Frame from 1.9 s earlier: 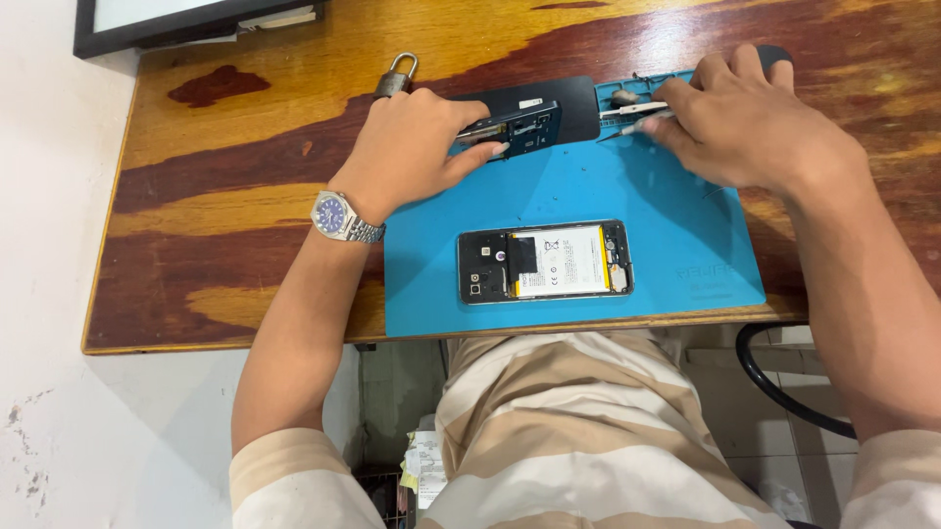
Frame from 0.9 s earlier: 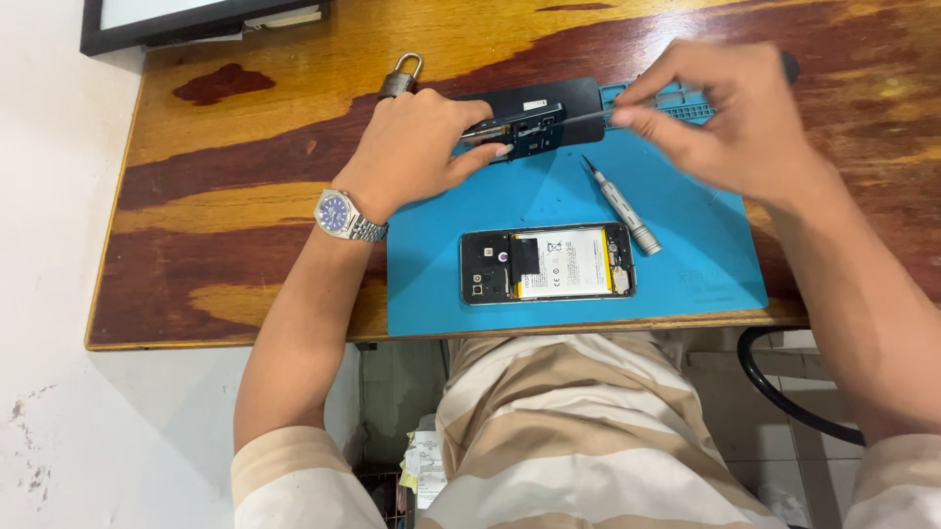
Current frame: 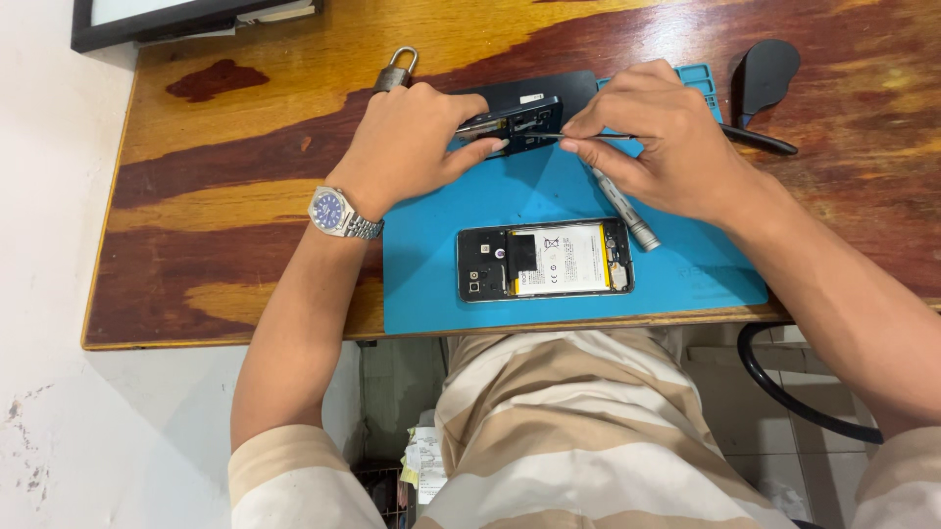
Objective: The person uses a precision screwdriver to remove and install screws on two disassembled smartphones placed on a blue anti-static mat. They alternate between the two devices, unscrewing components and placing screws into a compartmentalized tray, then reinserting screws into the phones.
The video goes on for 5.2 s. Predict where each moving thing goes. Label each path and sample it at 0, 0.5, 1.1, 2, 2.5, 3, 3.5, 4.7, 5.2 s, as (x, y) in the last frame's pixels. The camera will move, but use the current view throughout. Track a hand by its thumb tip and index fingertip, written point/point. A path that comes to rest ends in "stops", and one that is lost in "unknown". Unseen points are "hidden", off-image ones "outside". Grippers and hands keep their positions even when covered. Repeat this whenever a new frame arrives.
opened black smartphone with white battery and silver patches: (482, 131) (483, 132) (481, 129) (495, 144) (505, 157) (526, 152) (500, 134) (454, 142) (434, 131)
thin metal pry tool: (604, 137) (604, 138) (597, 152) (603, 160) (596, 76) (607, 89) hidden (600, 123) (612, 109)
left hand: (499, 146)/(482, 114) (499, 147)/(482, 115) (497, 145)/(481, 112) (501, 160)/(495, 140) (494, 179)/(496, 152) (494, 151)/(503, 136) (504, 153)/(491, 128) (469, 145)/(435, 139) (447, 126)/(428, 91)
right hand: (572, 151)/(578, 141) (569, 153)/(575, 143) (565, 163)/(567, 152) (580, 165)/(585, 158) (590, 133)/(555, 105) (573, 142)/(542, 97) (637, 74)/(617, 22) (583, 124)/(580, 117) (605, 97)/(600, 108)

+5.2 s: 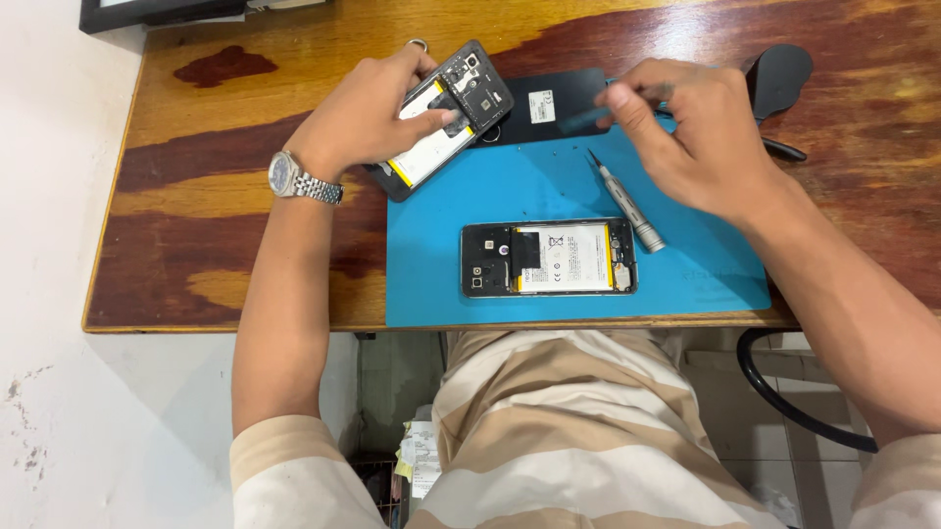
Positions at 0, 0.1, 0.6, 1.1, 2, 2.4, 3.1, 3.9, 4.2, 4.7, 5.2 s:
opened black smartphone with white battery and silver patches: (438, 122) (436, 124) (442, 145) (426, 118) stops
silver precision screwdriver: (628, 204) (628, 204) (628, 204) (628, 204) (637, 123) (645, 106) (624, 103) (626, 113) (627, 123) (609, 143) (609, 139)
thin metal pry tool: (619, 106) (651, 88) (666, 113) (667, 126) hidden hidden hidden hidden hidden hidden hidden
left hand: (452, 119)/(433, 83) (445, 123)/(426, 87) (472, 129)/(447, 83) (520, 192)/(523, 179) (529, 214)/(536, 205) (542, 187)/(535, 187) (531, 95)/(524, 99) (533, 108)/(521, 108) (532, 126)/(509, 112) (529, 148)/(511, 133) (532, 154)/(512, 136)
right hand: (612, 93)/(607, 104) (633, 75)/(618, 98) (669, 132)/(676, 96) (641, 149)/(674, 125) (637, 122)/(660, 115) (636, 106)/(659, 110) (619, 119)/(616, 85) (611, 124)/(612, 91) (612, 129)/(611, 101) (594, 148)/(594, 129) (592, 147)/(595, 124)

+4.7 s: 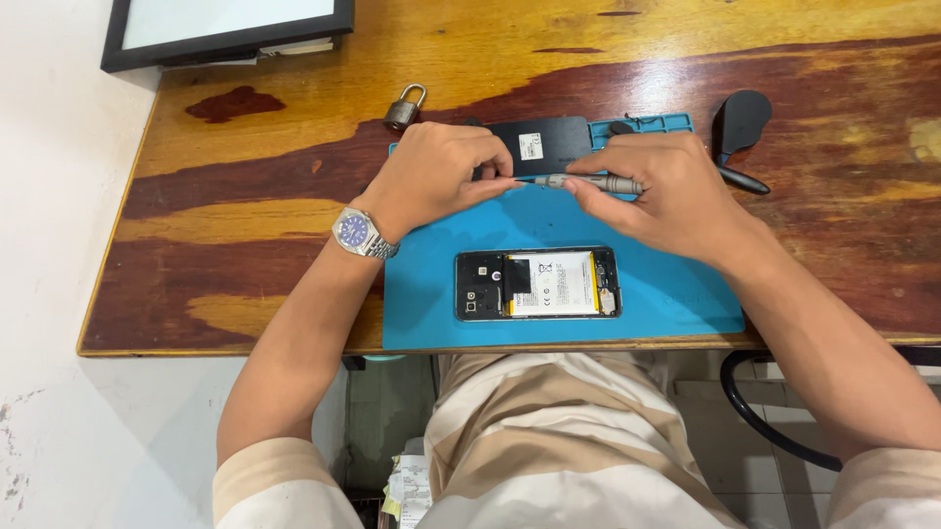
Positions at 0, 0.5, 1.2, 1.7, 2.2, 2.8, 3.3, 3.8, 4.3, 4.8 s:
silver precision screwdriver: (585, 182) (585, 180) (582, 181) (582, 182) (581, 182) (579, 182) (592, 205) (662, 287) (714, 277) (714, 289)
left hand: (514, 186)/(498, 172) (517, 191)/(499, 175) (517, 193)/(497, 175) (518, 193)/(498, 176) (517, 193)/(497, 176) (519, 193)/(501, 175) (582, 258)/(571, 234) (614, 330)/(612, 313) (611, 264)/(608, 266) (613, 248)/(604, 264)
right hand: (573, 187)/(572, 170) (571, 186)/(573, 166) (568, 186)/(570, 170) (569, 186)/(570, 170) (567, 187)/(567, 170) (566, 191)/(567, 163) (582, 235)/(603, 177) (648, 297)/(702, 273) (720, 274)/(803, 293) (713, 286)/(795, 312)

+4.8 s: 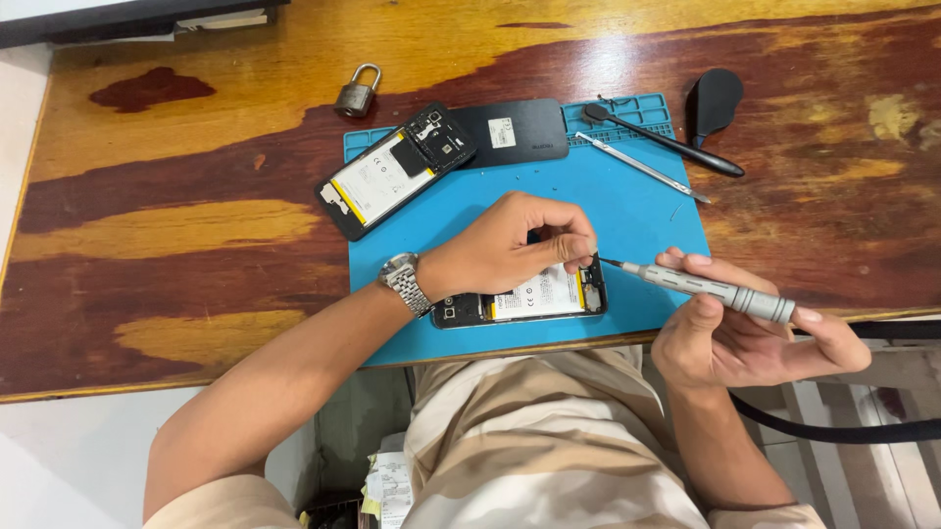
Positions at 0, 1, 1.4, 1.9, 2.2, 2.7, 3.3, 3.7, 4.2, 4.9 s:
silver precision screwdriver: (703, 288) (695, 294) (677, 302) (659, 302) (651, 306) (646, 303) (643, 299) (643, 300) (648, 295) (676, 298)
left hand: (594, 247)/(583, 262) (594, 322)/(596, 296) (585, 364)/(601, 317) (581, 359)/(599, 312) (580, 357)/(596, 314) (548, 211)/(544, 206) (524, 224)/(527, 202) (535, 217)/(521, 208) (555, 229)/(542, 214) (596, 246)/(580, 256)
right hand: (703, 287)/(787, 310) (698, 291)/(783, 293) (668, 308)/(731, 296) (650, 305)/(699, 288) (644, 311)/(680, 293) (631, 311)/(677, 297) (623, 315)/(671, 287) (615, 314)/(665, 283) (640, 325)/(682, 288) (657, 301)/(730, 295)

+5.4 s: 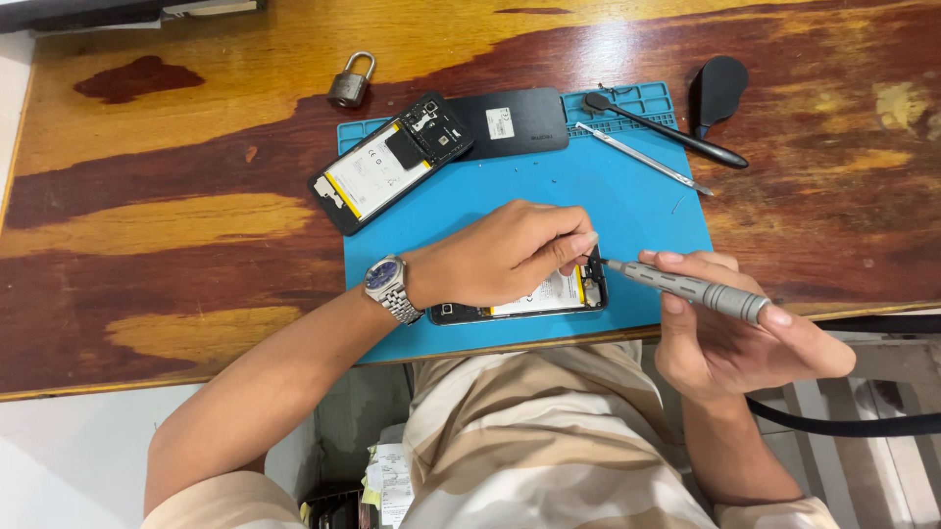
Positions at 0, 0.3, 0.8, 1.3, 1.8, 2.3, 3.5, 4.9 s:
silver precision screwdriver: (685, 288) (687, 286) (662, 289) (644, 291) (635, 297) (634, 297) (629, 302) (687, 270)
left hand: (591, 244)/(577, 257) (590, 260)/(584, 262) (573, 346)/(591, 310) (569, 343)/(590, 313) (550, 208)/(567, 191) (513, 177)/(515, 163) (582, 227)/(574, 220) (596, 252)/(590, 254)
right hand: (673, 279)/(765, 310) (673, 278)/(764, 304) (647, 300)/(712, 276) (631, 306)/(682, 280) (626, 323)/(661, 282) (627, 322)/(665, 285) (603, 338)/(648, 280) (666, 261)/(766, 281)

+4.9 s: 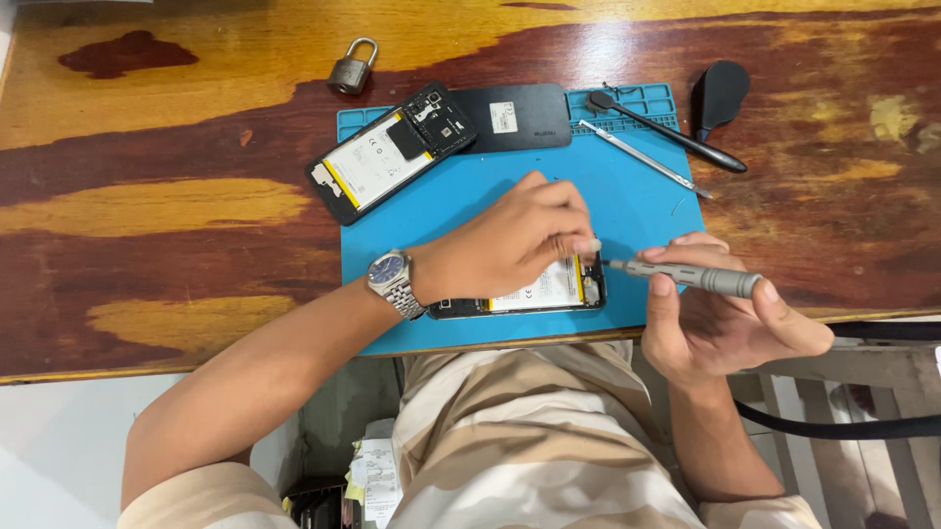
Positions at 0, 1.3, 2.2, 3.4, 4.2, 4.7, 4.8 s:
silver precision screwdriver: (681, 275) (649, 273) (627, 256) (689, 248) (672, 257) (659, 256) (643, 263)
left hand: (590, 253)/(583, 255) (587, 277)/(575, 280) (492, 128)/(491, 126) (534, 168)/(520, 168) (580, 202)/(558, 219) (562, 236)/(551, 237) (540, 255)/(532, 253)
right hand: (660, 264)/(760, 288) (617, 275)/(686, 259) (618, 277)/(660, 237) (680, 254)/(778, 259) (663, 252)/(757, 283) (648, 251)/(745, 270) (627, 259)/(727, 264)

